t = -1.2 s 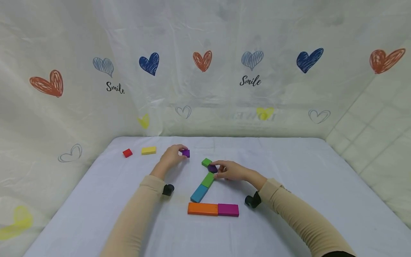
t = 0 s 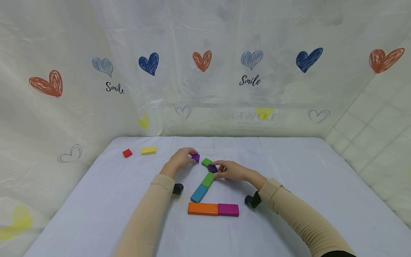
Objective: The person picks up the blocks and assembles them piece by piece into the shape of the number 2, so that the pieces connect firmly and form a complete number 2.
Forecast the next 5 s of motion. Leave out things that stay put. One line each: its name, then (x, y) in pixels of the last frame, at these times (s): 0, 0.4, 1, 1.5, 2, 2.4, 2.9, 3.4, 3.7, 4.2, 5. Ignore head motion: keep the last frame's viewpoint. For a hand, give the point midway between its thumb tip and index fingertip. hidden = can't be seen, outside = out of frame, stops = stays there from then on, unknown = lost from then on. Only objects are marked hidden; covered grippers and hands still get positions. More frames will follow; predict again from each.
left hand: (202, 158) (203, 159) (203, 159) (204, 160) (204, 161) (204, 161) (204, 161) (205, 161) (205, 161) (203, 158) (188, 151)

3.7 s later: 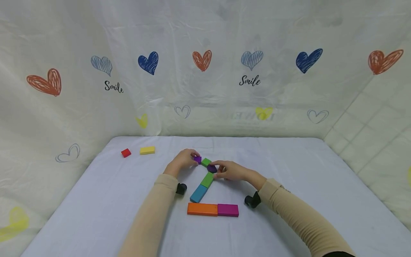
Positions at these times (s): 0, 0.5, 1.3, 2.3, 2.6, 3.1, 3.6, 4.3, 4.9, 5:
yellow rectangular block: (147, 150) (147, 150) (147, 150) (147, 150) (147, 150) (148, 151) (149, 151) (150, 151) (155, 148) (156, 148)
left hand: (204, 161) (202, 158) (187, 151) (156, 149) (154, 149) (151, 150) (152, 152) (154, 151) (160, 149) (161, 150)

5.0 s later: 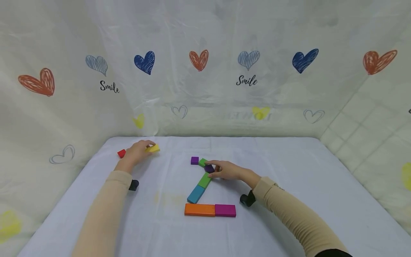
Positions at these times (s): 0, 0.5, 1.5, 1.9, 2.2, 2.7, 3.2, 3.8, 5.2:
yellow rectangular block: (153, 148) (158, 150) (173, 154) (177, 157) (180, 158) (180, 160) (182, 161) stops
left hand: (158, 150) (163, 150) (179, 155) (182, 158) (186, 159) (186, 161) stops

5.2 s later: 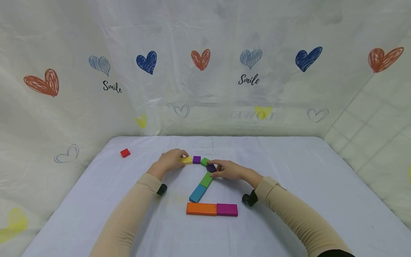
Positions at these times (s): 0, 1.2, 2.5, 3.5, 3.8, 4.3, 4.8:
left hand: (191, 162) (192, 161) (180, 154) (145, 149) (135, 151) (125, 153) (128, 151)

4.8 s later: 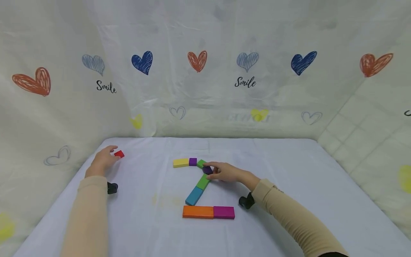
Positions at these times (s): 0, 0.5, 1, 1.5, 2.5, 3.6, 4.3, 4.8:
small red square block: (119, 154) (119, 154) (123, 156) (122, 155) (127, 150) (148, 150) (158, 154) (162, 158)
left hand: (122, 153) (124, 155) (126, 156) (126, 157) (132, 151) (154, 152) (164, 155) (169, 159)

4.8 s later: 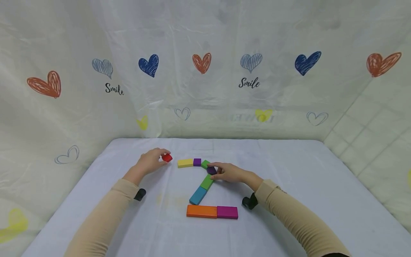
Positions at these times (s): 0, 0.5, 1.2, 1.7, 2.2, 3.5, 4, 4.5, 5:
small red square block: (167, 158) (169, 161) (172, 164) stops
left hand: (173, 159) (175, 162) (177, 165) stops

